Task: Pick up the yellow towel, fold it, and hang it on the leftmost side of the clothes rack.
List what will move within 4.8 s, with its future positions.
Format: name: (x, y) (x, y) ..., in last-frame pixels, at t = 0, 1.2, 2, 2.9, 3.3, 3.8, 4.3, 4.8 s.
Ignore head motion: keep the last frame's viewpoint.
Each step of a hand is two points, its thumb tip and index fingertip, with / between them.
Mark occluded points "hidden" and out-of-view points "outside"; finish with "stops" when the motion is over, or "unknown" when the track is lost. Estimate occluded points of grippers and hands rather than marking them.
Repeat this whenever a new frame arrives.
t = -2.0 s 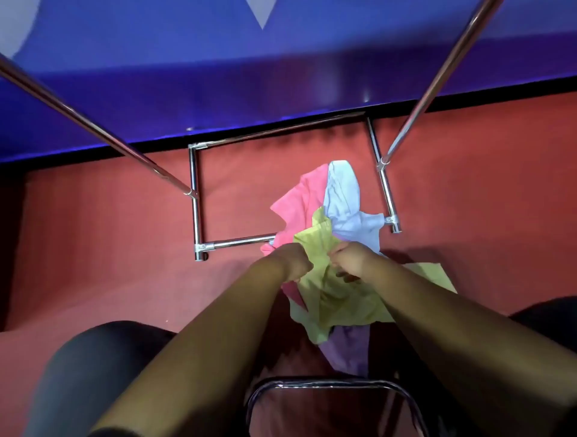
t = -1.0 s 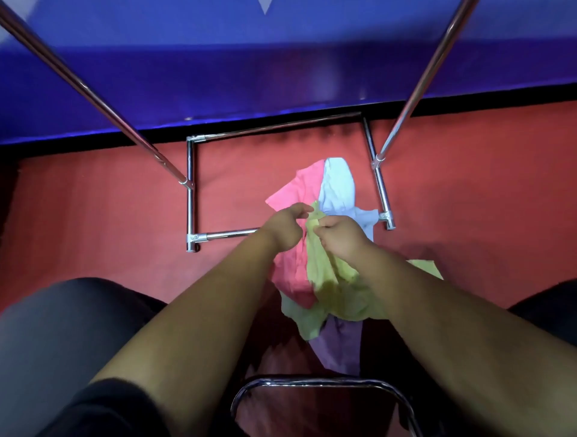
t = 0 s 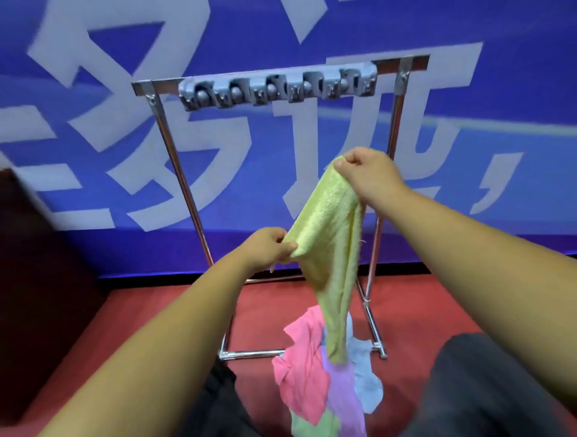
yellow towel: (332, 239) (295, 225) (297, 283) (303, 290) (303, 290) (305, 298) (306, 283) (307, 277)
left hand: (296, 245)/(288, 252) (261, 182)/(273, 160) (270, 242)/(274, 240) (289, 249)/(295, 246) (295, 250)/(304, 246) (297, 255)/(304, 250) (294, 245)/(301, 239) (300, 246)/(294, 239)
right hand: (337, 161)/(340, 169) (271, 159)/(275, 172) (320, 235)/(326, 247) (302, 242)/(306, 253) (304, 248)/(306, 258) (306, 254)/(304, 261) (306, 242)/(307, 249) (308, 235)/(306, 239)

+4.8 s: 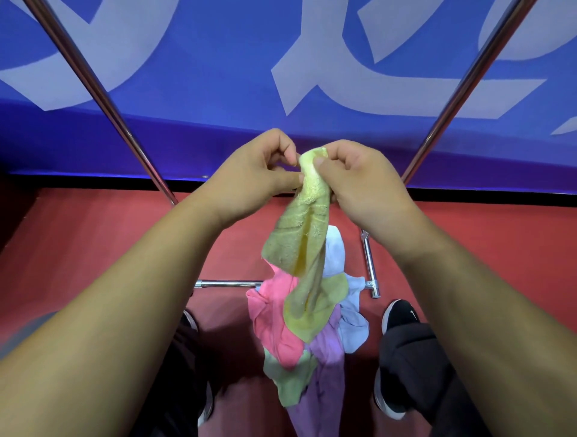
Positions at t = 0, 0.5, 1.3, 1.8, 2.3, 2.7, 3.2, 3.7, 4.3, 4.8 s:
yellow towel: (307, 241) (317, 237) (311, 203) (303, 141) (320, 133) (314, 194) (304, 194) (305, 203) (308, 214) (299, 209)
left hand: (300, 183)/(290, 168) (301, 202)/(293, 206) (262, 146)/(262, 152) (236, 73)/(237, 66) (225, 59)/(223, 76) (250, 96)/(248, 116) (249, 120)/(255, 126) (280, 129)/(287, 123) (304, 140)/(320, 124) (301, 136)/(267, 101)
right hand: (318, 162)/(312, 170) (329, 151)/(324, 163) (368, 120)/(356, 133) (395, 54)/(378, 52) (397, 47)/(380, 68) (385, 85)/(372, 101) (364, 112)/(351, 121) (330, 118)/(318, 126) (323, 140)/(304, 123) (311, 139)/(301, 133)

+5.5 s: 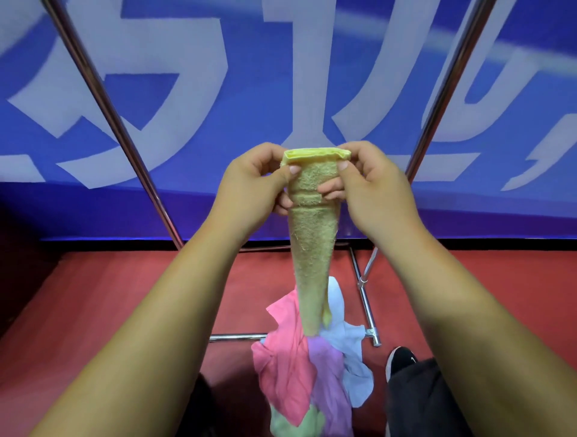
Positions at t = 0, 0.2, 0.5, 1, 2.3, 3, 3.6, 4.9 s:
yellow towel: (313, 230) (317, 206) (313, 215) (326, 231) (335, 253) (304, 266) (328, 257) (297, 260)
left hand: (292, 170)/(293, 171) (290, 112)/(294, 111) (291, 57)/(291, 70) (293, 56)/(302, 67) (322, 244)/(323, 237) (301, 216)/(303, 220) (314, 251)/(316, 246) (290, 222)/(295, 215)
right hand: (344, 164)/(331, 160) (349, 113)/(345, 102) (365, 74)/(348, 67) (366, 94)/(361, 106) (358, 202)/(359, 204) (324, 218)/(318, 222) (339, 214)/(337, 216) (299, 226)/(298, 225)

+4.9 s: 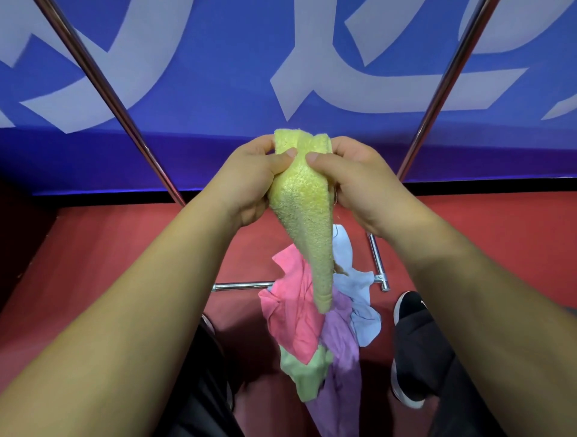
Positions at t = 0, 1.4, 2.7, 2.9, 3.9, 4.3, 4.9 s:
yellow towel: (305, 200) (329, 174) (245, 167) (219, 145) outside (78, 4) outside
left hand: (295, 155)/(301, 149) (307, 196)/(309, 201) (186, 81)/(170, 97) outside outside outside outside
right hand: (307, 156)/(306, 158) (353, 168)/(361, 167) (292, 56)/(298, 55) outside unknown

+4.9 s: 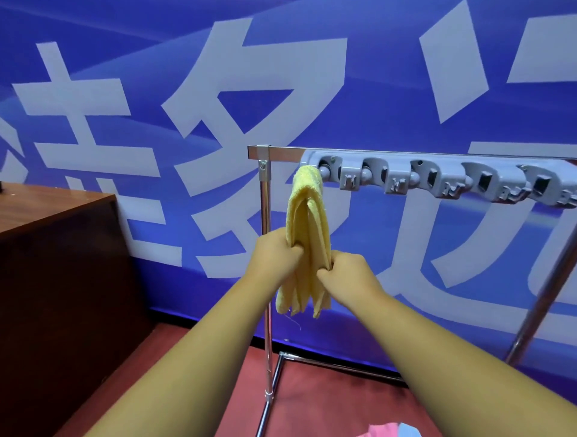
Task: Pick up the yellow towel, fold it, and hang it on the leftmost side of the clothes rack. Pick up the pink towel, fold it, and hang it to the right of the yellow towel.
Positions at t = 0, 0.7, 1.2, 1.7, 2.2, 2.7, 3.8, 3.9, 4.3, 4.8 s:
yellow towel: (307, 234) (302, 242) (307, 241) (309, 239) (305, 239) (306, 243) (308, 289) stops
pink towel: (380, 431) (380, 431) (380, 431) (380, 431) (380, 431) (380, 431) (380, 431) (380, 431) outside outside
left hand: (293, 248)/(296, 253) (289, 299)/(298, 296) (304, 298)/(303, 304) (293, 298)/(297, 311) (297, 296)/(291, 309) (295, 330)/(299, 331) outside outside outside outside
right hand: (327, 271)/(324, 275) (308, 297)/(310, 308) (315, 302)/(308, 309) (328, 300)/(326, 312) (309, 306)/(313, 309) (355, 321)/(344, 311) outside outside outside outside

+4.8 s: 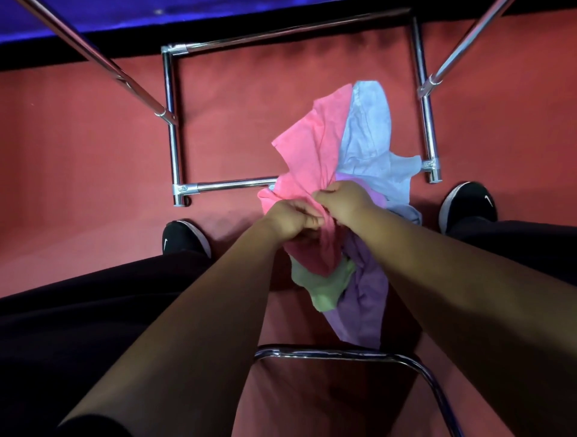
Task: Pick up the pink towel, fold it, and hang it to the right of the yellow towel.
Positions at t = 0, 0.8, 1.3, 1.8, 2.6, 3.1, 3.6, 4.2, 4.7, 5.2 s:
pink towel: (310, 176) (311, 183) (313, 190) (332, 299) hidden hidden hidden hidden hidden hidden
left hand: (319, 231)/(318, 222) (289, 204)/(305, 184) (310, 188)/(301, 190) (272, 166)/(275, 166) unknown
right hand: (316, 194)/(319, 201) (317, 230)/(315, 237) (325, 196)/(328, 201) (387, 163)/(373, 165) outside unknown

